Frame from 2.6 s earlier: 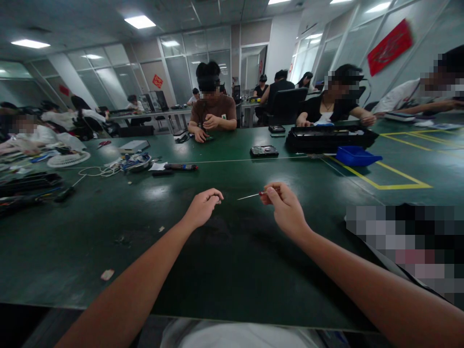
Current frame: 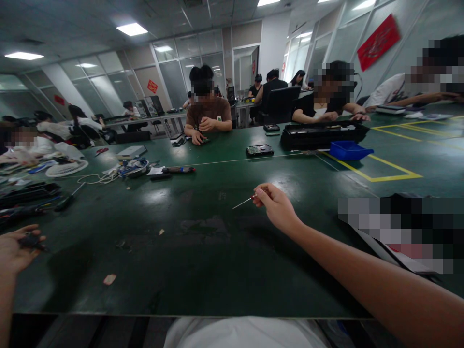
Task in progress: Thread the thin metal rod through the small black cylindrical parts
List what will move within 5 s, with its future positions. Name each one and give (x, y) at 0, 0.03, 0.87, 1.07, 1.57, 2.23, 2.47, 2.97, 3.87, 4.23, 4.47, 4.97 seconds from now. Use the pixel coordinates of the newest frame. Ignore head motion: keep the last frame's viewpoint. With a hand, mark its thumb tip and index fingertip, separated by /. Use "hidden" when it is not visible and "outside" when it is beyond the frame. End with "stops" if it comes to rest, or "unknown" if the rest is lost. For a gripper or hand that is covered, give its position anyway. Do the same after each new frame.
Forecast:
black cylinder with silver rim: hidden hidden (37, 238) (63, 227) (123, 201) (220, 201) (216, 203) (223, 205) stops
right hand: (257, 190)/(254, 193) (257, 190)/(254, 193) (257, 190)/(254, 193) (257, 190)/(254, 193) (257, 190)/(254, 193) (255, 192)/(253, 188) (254, 193)/(252, 194) (250, 198)/(246, 194) (252, 193)/(251, 196) (251, 193)/(252, 198) (250, 194)/(254, 204) (249, 203)/(245, 198)

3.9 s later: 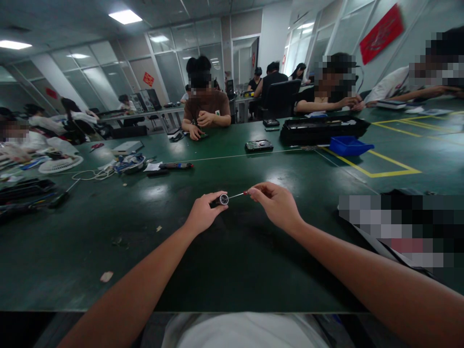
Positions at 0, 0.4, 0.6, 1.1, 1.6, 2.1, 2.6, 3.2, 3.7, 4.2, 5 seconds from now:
right hand: (251, 189)/(249, 192) (250, 189)/(251, 194) (248, 190)/(253, 200) (248, 199)/(243, 194) (249, 197)/(246, 195) (251, 195)/(248, 191) (249, 194)/(248, 192) (260, 181)/(257, 187) (253, 187)/(250, 190) (252, 193)/(248, 195) (253, 188)/(251, 187)

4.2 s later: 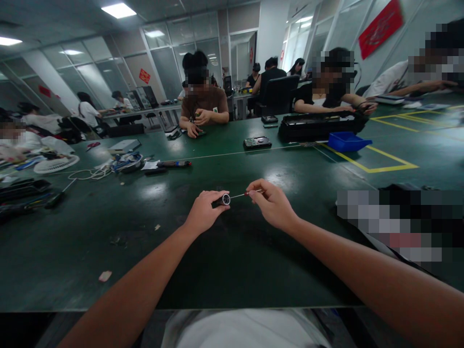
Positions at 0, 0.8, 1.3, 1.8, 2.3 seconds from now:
black cylinder with silver rim: (223, 200) (222, 198) (221, 197) (218, 202) (223, 214)
left hand: (228, 207)/(230, 193) (227, 205)/(229, 192) (226, 203)/(227, 192) (229, 207)/(228, 198) (234, 218)/(237, 213)
right hand: (250, 190)/(247, 192) (251, 185)/(250, 184) (256, 180)/(254, 186) stops

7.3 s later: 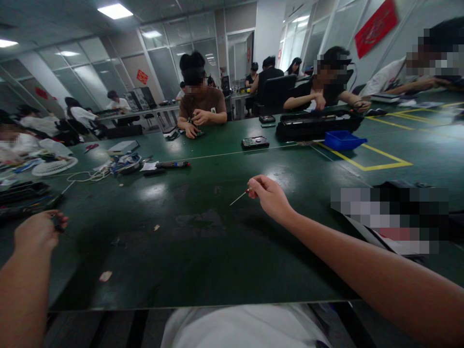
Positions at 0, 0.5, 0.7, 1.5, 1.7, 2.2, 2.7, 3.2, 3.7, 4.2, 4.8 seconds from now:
black cylinder with silver rim: (57, 223) (153, 191) (194, 185) (223, 197) (222, 195) (224, 198) (224, 197) (221, 196) (222, 200) (222, 199) (225, 197)
left hand: (58, 220)/(56, 213) (154, 188)/(157, 182) (194, 185)/(198, 179) (228, 201)/(231, 189) (228, 200)/(229, 190) (229, 203)/(231, 191) (229, 203)/(231, 190) (226, 201)/(228, 189) (228, 205)/(230, 193) stops
right hand: (249, 180)/(248, 187) (250, 179)/(249, 185) (250, 180)/(248, 182) (251, 182)/(247, 181) (251, 182)/(247, 182) (248, 190)/(246, 186) (250, 187)/(245, 185) (247, 188)/(241, 192) (247, 187)/(243, 192) (244, 190)/(241, 194) (256, 175)/(255, 181)

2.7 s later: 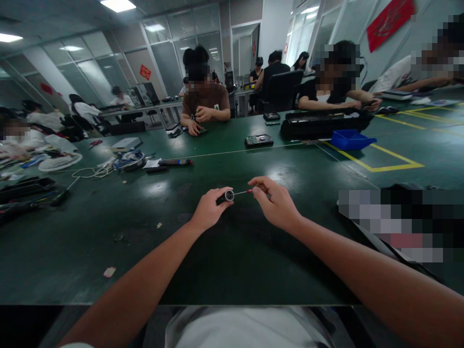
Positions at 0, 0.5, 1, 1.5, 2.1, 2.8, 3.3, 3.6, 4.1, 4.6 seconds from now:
right hand: (254, 188)/(248, 185) (250, 188)/(244, 192) (250, 187)/(246, 192) (247, 190)/(244, 194) (260, 175)/(258, 181) (249, 188)/(247, 190) (247, 192)/(245, 192) (246, 194)/(243, 193) (248, 193)/(244, 193) (252, 188)/(249, 189)

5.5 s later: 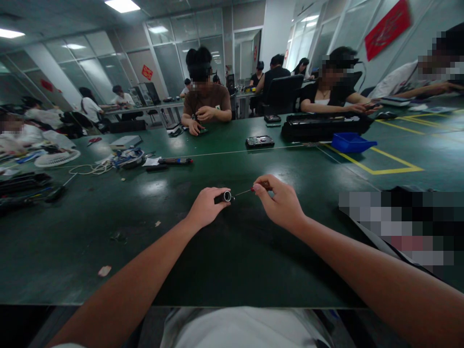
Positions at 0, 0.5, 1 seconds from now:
black cylinder with silver rim: (223, 197) (213, 187) (225, 199)
left hand: (229, 203)/(231, 191) (219, 187)/(218, 181) (231, 201)/(233, 195)

